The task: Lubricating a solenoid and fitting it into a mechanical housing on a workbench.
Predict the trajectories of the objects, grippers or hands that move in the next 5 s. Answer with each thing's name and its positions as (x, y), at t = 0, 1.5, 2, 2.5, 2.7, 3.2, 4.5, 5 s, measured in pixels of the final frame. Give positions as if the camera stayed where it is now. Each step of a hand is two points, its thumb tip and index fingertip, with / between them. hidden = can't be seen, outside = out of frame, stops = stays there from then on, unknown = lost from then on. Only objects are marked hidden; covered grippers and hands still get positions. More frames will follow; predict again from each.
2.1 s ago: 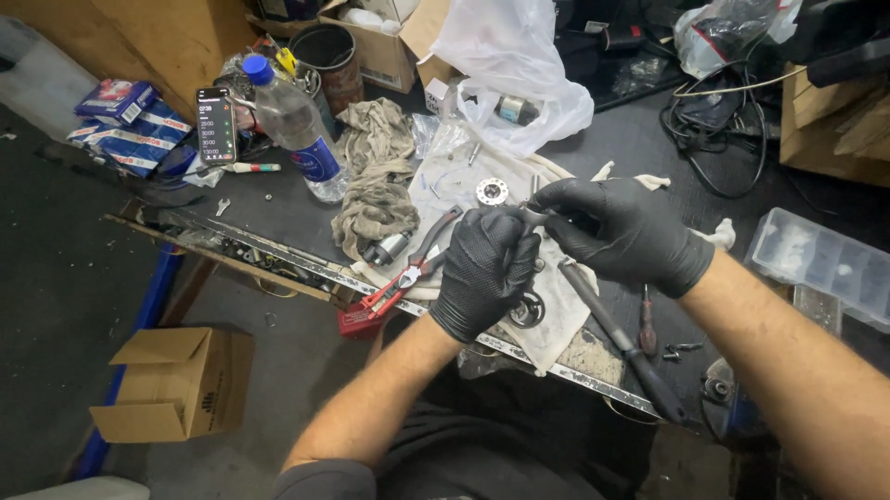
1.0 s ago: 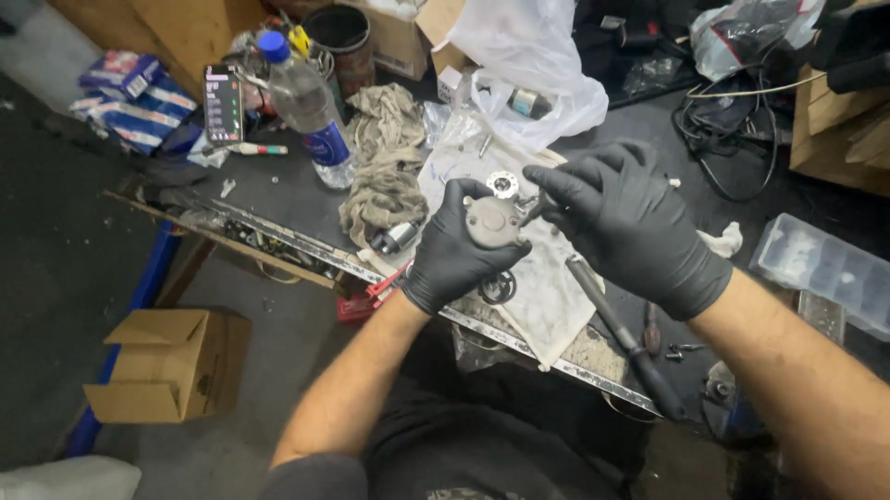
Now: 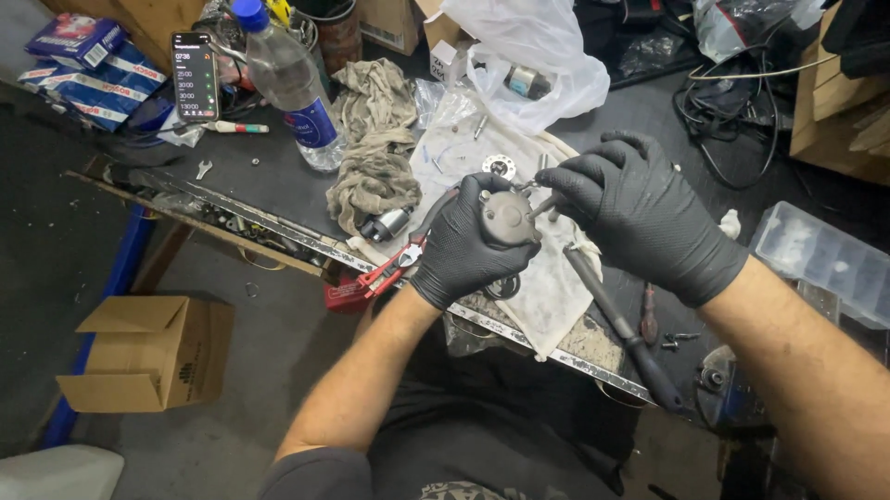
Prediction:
grey cylindrical metal motor housing: (508, 219) (514, 220) (515, 220) (517, 220) (520, 223) (515, 228) (529, 229) (528, 230)
ratchet wrench with black and orange handle: (547, 206) (549, 207) (551, 208) (551, 209) (555, 212) (552, 222) (576, 216) (573, 218)
left hand: (535, 247)/(502, 190) (543, 242)/(508, 193) (544, 244)/(508, 193) (546, 239)/(509, 194) (547, 242)/(511, 196) (542, 253)/(507, 201) (549, 253)/(520, 200) (549, 254)/(518, 200)
right hand: (554, 204)/(544, 177) (563, 197)/(544, 175) (565, 197)/(546, 180) (561, 218)/(555, 172) (571, 218)/(546, 184) (570, 238)/(561, 203) (568, 232)/(576, 212) (564, 235)/(572, 214)

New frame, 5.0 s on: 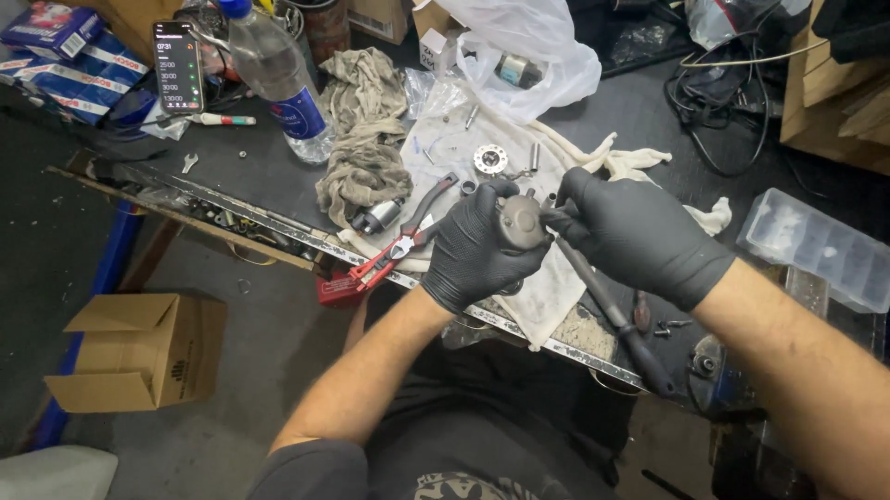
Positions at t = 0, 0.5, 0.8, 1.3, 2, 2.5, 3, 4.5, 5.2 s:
ratchet wrench with black and orange handle: (566, 210) (624, 149) (565, 218) (560, 229) (615, 140) (627, 147) (632, 165) (567, 236) (612, 145)
left hand: (543, 246)/(512, 192) (541, 257)/(515, 199) (542, 252)/(513, 198) (543, 260)/(517, 206) stops
right hand: (558, 227)/(565, 205) (557, 237)/(563, 225) (550, 234)/(561, 214) (552, 242)/(552, 222) (556, 240)/(566, 234) (556, 239)/(557, 232) (556, 245)/(557, 235) (549, 244)/(559, 232) (557, 244)/(573, 240)

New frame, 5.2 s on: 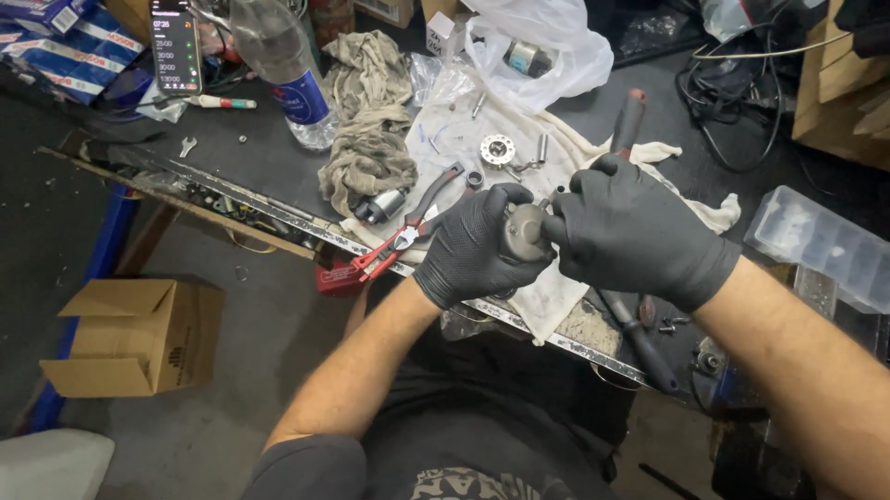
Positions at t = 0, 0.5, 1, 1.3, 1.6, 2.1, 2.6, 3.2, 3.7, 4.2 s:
ratchet wrench with black and orange handle: (624, 136) (623, 133) (650, 150) (661, 137) (559, 220) (617, 160) (624, 149) (602, 133) (553, 237) (561, 240)
right hand: (564, 239)/(581, 235) (565, 236)/(579, 232) (567, 242)/(575, 235) (597, 227)/(585, 203) (572, 234)/(553, 211) (558, 254)/(536, 227) (551, 249)/(543, 222) (548, 239)/(545, 233) (531, 258)/(542, 234) (539, 254)/(548, 239)

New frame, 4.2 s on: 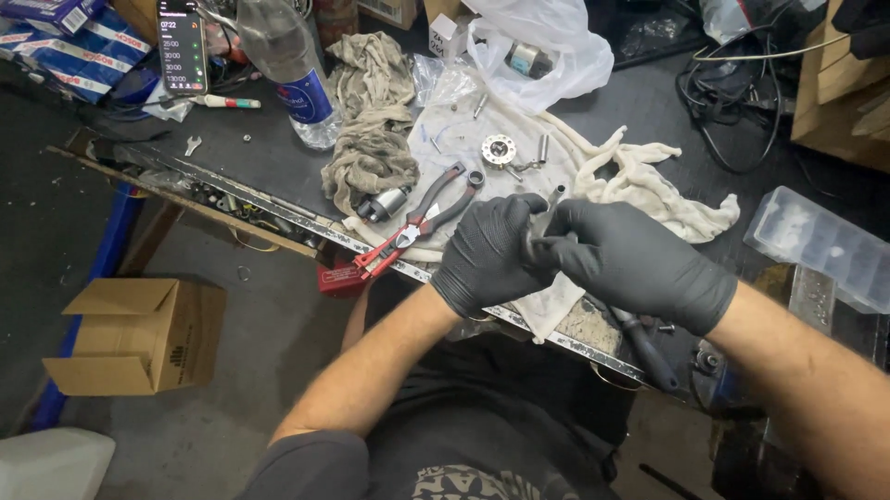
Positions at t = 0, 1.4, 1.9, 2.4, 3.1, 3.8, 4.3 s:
ratchet wrench with black and orange handle: (563, 239) (557, 246) (557, 248) (565, 241) (615, 155) (558, 234) (627, 158)
left hand: (556, 262)/(543, 208) (562, 266)/(541, 214) (556, 258)/(540, 213) (552, 264)/(541, 215) (545, 269)/(543, 218) (551, 254)/(535, 210) (551, 252)/(526, 191)
right hand: (541, 252)/(551, 239) (533, 256)/(547, 243) (533, 254)/(546, 239) (530, 229)/(548, 232) (526, 239)/(559, 242) (526, 222)/(555, 231) (567, 218)/(553, 211)

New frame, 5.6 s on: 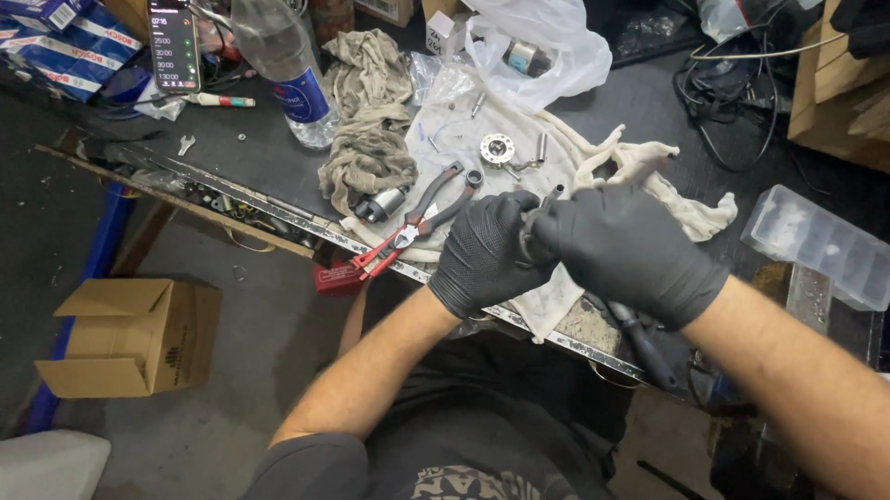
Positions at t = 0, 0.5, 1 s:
ratchet wrench with black and orange handle: (633, 174) (560, 233) (551, 238)
right hand: (563, 233)/(560, 236) (551, 247)/(546, 229) (551, 245)/(551, 227)

